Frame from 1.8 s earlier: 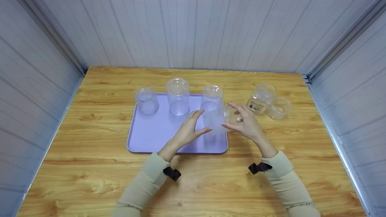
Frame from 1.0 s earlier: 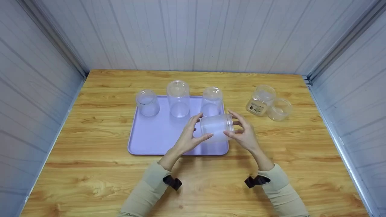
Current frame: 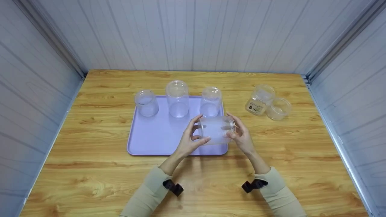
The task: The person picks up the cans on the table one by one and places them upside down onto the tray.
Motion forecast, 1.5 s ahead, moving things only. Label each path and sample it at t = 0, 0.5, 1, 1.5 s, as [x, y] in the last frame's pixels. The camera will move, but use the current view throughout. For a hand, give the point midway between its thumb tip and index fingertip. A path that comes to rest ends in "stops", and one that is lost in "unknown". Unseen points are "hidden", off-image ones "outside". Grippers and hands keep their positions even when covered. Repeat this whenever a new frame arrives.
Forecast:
large round clear plastic jar: [217, 130] [215, 130] [204, 131] [191, 130]
left hand: [204, 125] [202, 125] [196, 124] [186, 124]

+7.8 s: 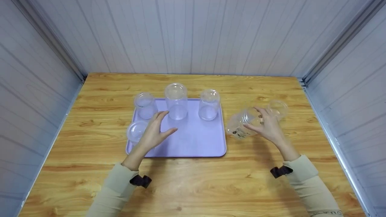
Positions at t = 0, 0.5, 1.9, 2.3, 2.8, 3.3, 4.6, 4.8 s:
square clear jar with label: [244, 123] [234, 129] [208, 135] [208, 135] [207, 136] [203, 137] [184, 135] [183, 135]
left hand: [171, 119] [179, 122] [192, 129] [193, 130] [193, 131] [192, 131] [181, 128] [181, 128]
right hand: [247, 114] [240, 121] [221, 128] [220, 129] [219, 130] [220, 130] [245, 115] [250, 111]

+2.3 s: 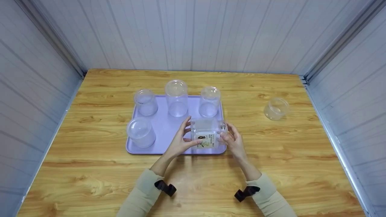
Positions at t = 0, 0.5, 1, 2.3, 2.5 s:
square clear jar with label: [209, 133] [207, 133] [204, 134] [184, 132] [184, 132]
left hand: [194, 127] [194, 128] [193, 128] [182, 126] [182, 125]
right hand: [221, 126] [220, 127] [220, 127] [246, 112] [251, 109]

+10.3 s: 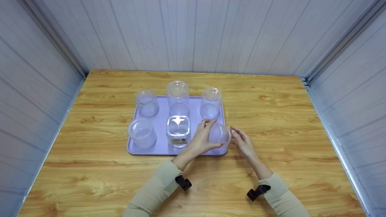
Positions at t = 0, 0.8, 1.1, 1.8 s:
right hand: [229, 128] [232, 131] [235, 129] [244, 113]

